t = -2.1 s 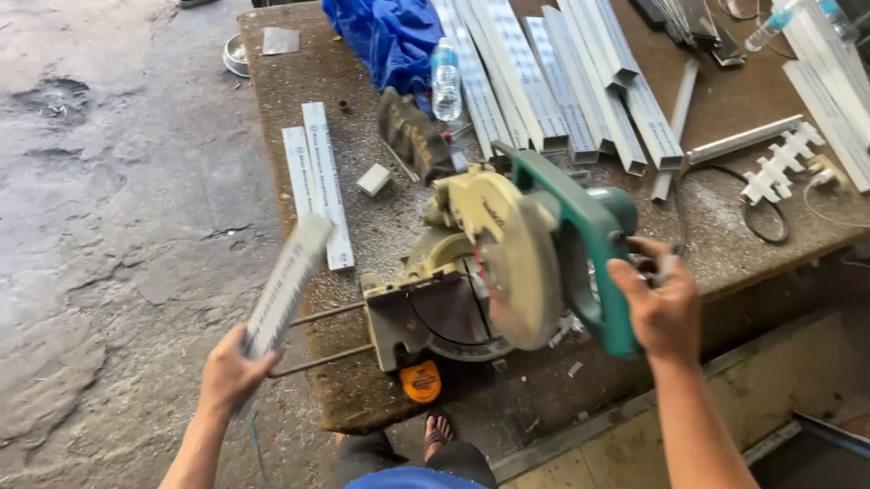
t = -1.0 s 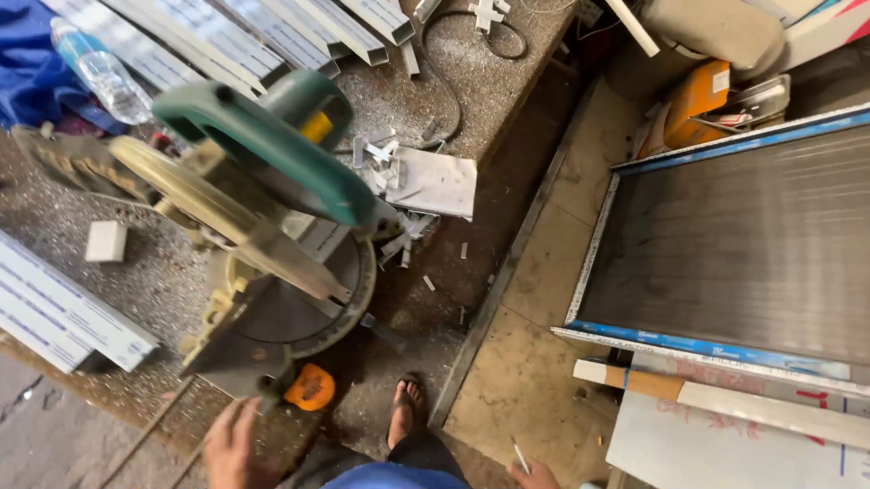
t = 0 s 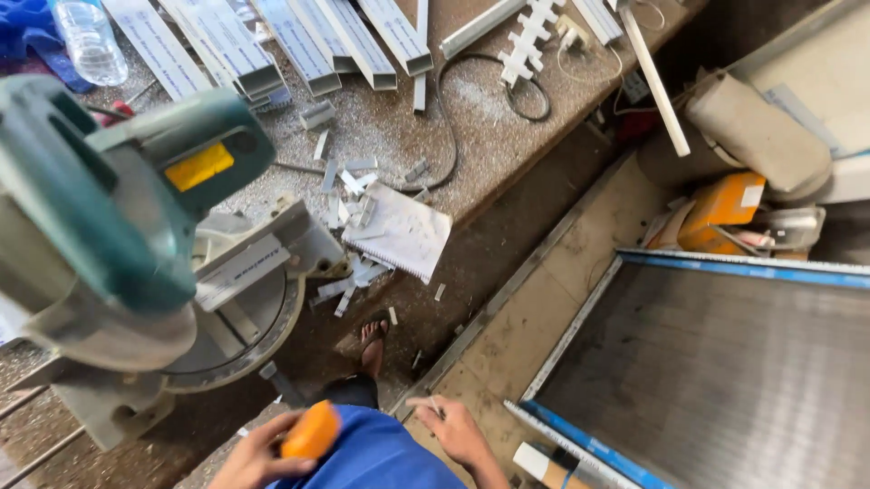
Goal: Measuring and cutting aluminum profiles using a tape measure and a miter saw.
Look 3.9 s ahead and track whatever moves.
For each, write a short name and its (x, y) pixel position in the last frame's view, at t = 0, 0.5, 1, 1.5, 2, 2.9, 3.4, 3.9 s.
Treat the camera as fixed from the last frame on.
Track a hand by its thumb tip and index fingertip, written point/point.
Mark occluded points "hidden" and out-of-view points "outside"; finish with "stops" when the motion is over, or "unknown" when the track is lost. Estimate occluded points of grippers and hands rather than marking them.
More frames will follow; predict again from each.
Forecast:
orange tape measure: (311, 432) (504, 296) (647, 196) (676, 176) (673, 104) (635, 26) hidden hidden
white louver frame with plastic clips: (531, 38) (531, 38) (531, 38) (532, 30) (533, 46) outside outside outside
slim marking pen: (435, 406) (512, 268) (607, 178) (677, 157) (669, 87) outside hidden hidden
left hand: (313, 463)/(315, 410) (496, 283)/(481, 270) (564, 106)/(556, 107) (541, 48)/(520, 44) (557, 49)/(553, 53) outside outside outside
right hand: (419, 404)/(408, 403) (503, 278)/(495, 287) (618, 194)/(610, 202) (663, 154)/(660, 168) (657, 88)/(657, 105) (623, 4)/(623, 23) unknown

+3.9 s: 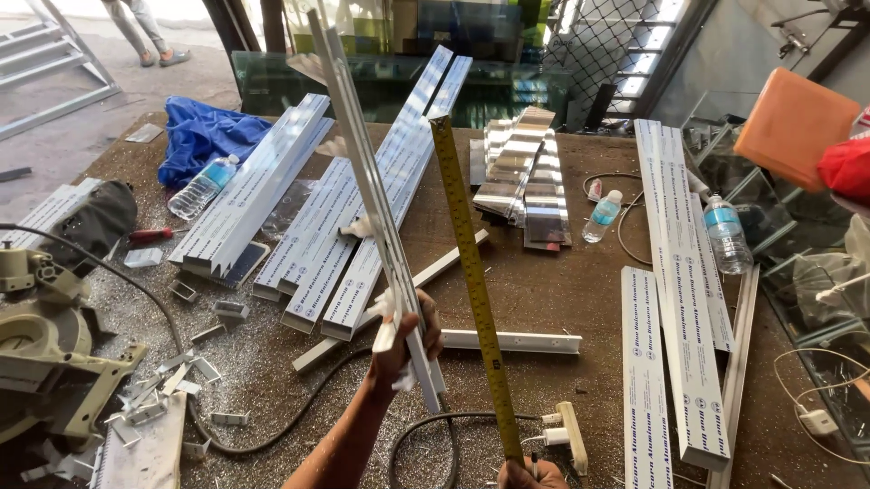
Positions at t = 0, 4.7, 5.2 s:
orange tape measure: hidden (509, 474) (496, 454)
white louver frame with plastic clips: (377, 217) (358, 174) (421, 290)
left hand: (416, 319)/(430, 316) (433, 337)/(412, 306) (431, 394)/(441, 384)

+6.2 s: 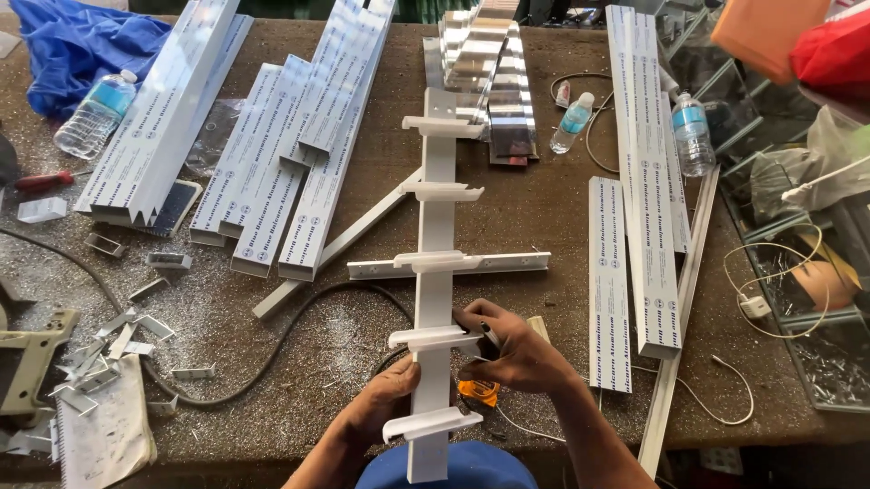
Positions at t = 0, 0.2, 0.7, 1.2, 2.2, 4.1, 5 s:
white louver frame with plastic clips: (435, 283) (435, 287) (450, 293) (451, 287) (498, 257) (526, 253) (512, 278)
slim marking pen: (489, 334) (494, 339) (507, 344) (511, 328) (541, 307) (586, 280) hidden
left hand: (417, 366)/(444, 357) (412, 373)/(442, 363) (420, 384)/(465, 396) (418, 382)/(464, 396) (381, 364)/(433, 376) (415, 363)/(429, 401) (333, 353)/(400, 317)
right hand: (457, 378)/(446, 331) (464, 385)/(448, 336) (542, 351)/(489, 298) (545, 323)/(470, 290) (591, 325)/(515, 271) (591, 302)/(533, 278) (544, 270)/(520, 279)

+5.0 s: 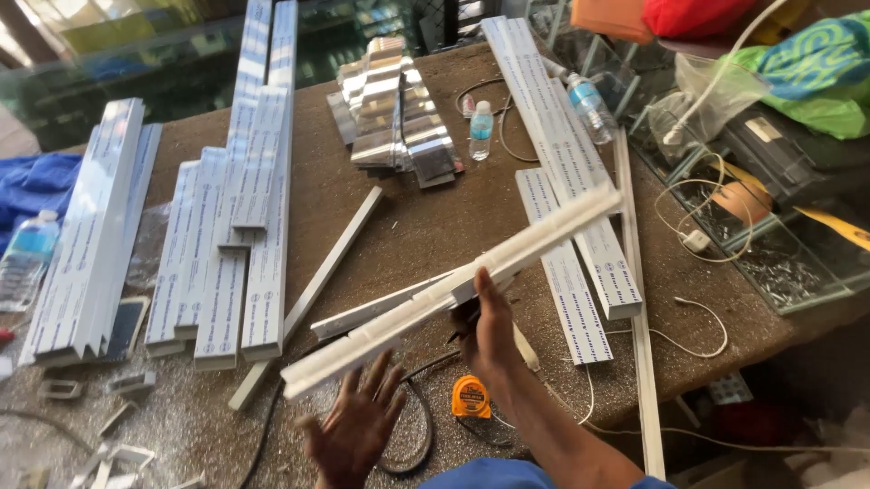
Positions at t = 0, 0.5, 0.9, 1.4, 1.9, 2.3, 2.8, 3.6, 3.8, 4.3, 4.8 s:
orange tape measure: (470, 398) (470, 398) (469, 391) (439, 353) (421, 395) (497, 432) (479, 434) (458, 441) (453, 447) (449, 441) (496, 408)
white louver frame with plastic clips: (455, 289) (239, 371) (256, 386) (385, 350) (370, 370) (253, 397) (257, 368) (292, 368) (301, 371) (262, 363) (255, 372)
slim marking pen: hidden hidden hidden hidden hidden hidden (467, 376) (435, 381) (428, 388) (419, 387) (456, 364)
left hand: (300, 417)/(361, 360) (161, 376)/(220, 354) (175, 362)/(209, 359) (419, 362)/(399, 325) (403, 358)/(397, 363) (254, 347)/(253, 349) (146, 344)/(223, 319) (215, 338)/(273, 306) (214, 342)/(253, 306) (191, 353)/(256, 330) (154, 358)/(171, 345)
right hand: (480, 273)/(465, 287) (439, 440)/(437, 383) (456, 405)/(472, 386) (441, 302)/(426, 347) (401, 377)/(404, 387) (477, 434)/(473, 453) (440, 391)/(444, 414) (409, 398)/(417, 424) (403, 407)/(414, 427) (397, 397)/(414, 427) (457, 364)/(460, 380)

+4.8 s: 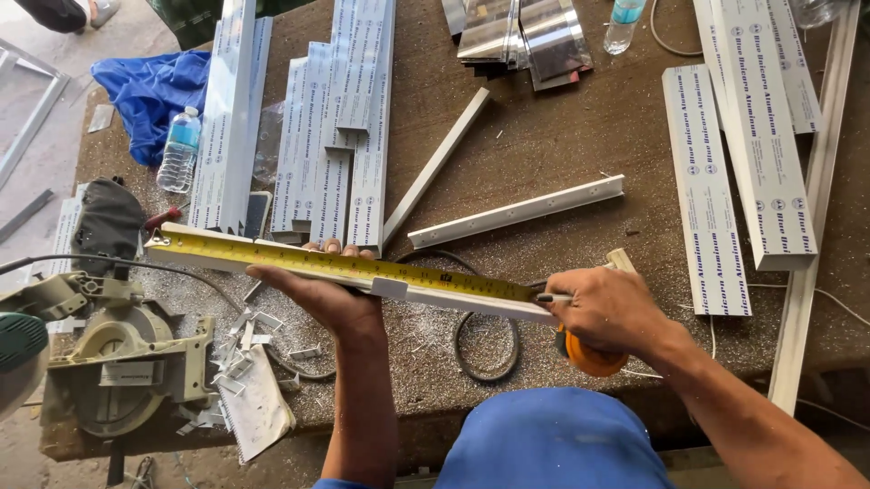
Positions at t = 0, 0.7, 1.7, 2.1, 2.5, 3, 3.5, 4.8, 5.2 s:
orange tape measure: (593, 352) (611, 331) (640, 356) (624, 348) (613, 353) (614, 356) (614, 364) (591, 390) (556, 403)
white louver frame with plastic clips: (353, 278) (357, 285) (339, 296) (345, 304) (336, 298) (339, 290) (333, 296) (327, 340) (368, 422)
slim marking pen: (552, 297) (575, 278) (608, 294) (605, 293) (576, 298) (574, 310) (576, 321) (566, 337) (549, 348)
left hand: (267, 257)/(283, 243) (241, 298)/(311, 263) (237, 305)/(305, 252) (299, 308)/(304, 246) (236, 311)/(314, 254) (228, 298)/(304, 255) (217, 304)/(288, 259) (236, 353)/(285, 299) (322, 417)/(355, 388)
right hand: (554, 298)/(554, 315) (576, 275)/(579, 288) (583, 308)/(614, 320) (579, 304)/(610, 323) (558, 308)/(580, 322) (572, 306)/(581, 320) (576, 314)/(577, 326) (561, 341)/(569, 344) (561, 334)/(548, 345)

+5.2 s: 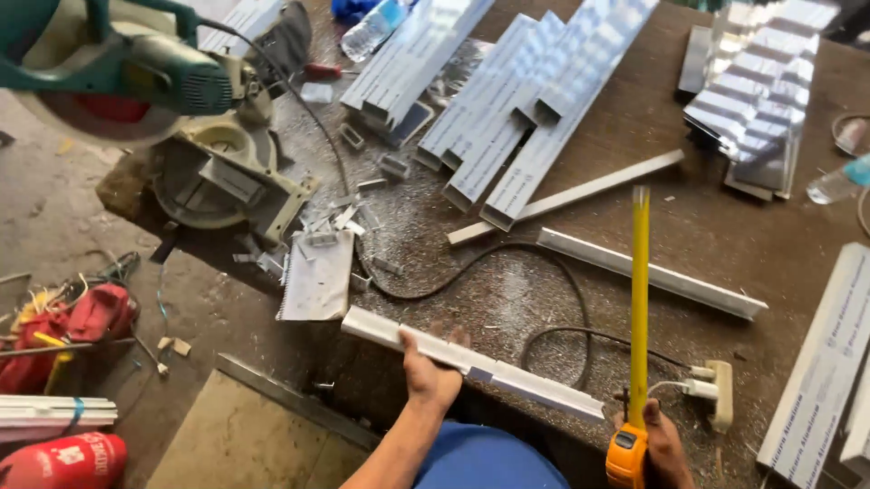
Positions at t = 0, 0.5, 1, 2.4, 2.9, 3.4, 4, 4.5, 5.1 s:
orange tape measure: (627, 456) (580, 405) (565, 371) stops
white louver frame with plastic clips: (472, 364) (393, 344) (436, 339) (434, 323) (434, 323) (434, 323) (481, 319) (686, 345) (564, 262)
slim marking pen: (625, 405) (627, 401) (628, 397) (601, 429) (600, 431) (608, 434) hidden hidden hidden
left hand: (399, 330)/(437, 324) (343, 341)/(381, 326) (418, 341)/(426, 334) (78, 443)/(107, 410) unknown
right hand: (653, 401)/(620, 401) (610, 362)/(599, 379) (614, 385)/(634, 385) (590, 417)/(589, 417) (590, 413)/(587, 415) (601, 420)/(595, 416) (596, 394)/(596, 392) (591, 377)/(594, 370) (636, 287)/(655, 274)

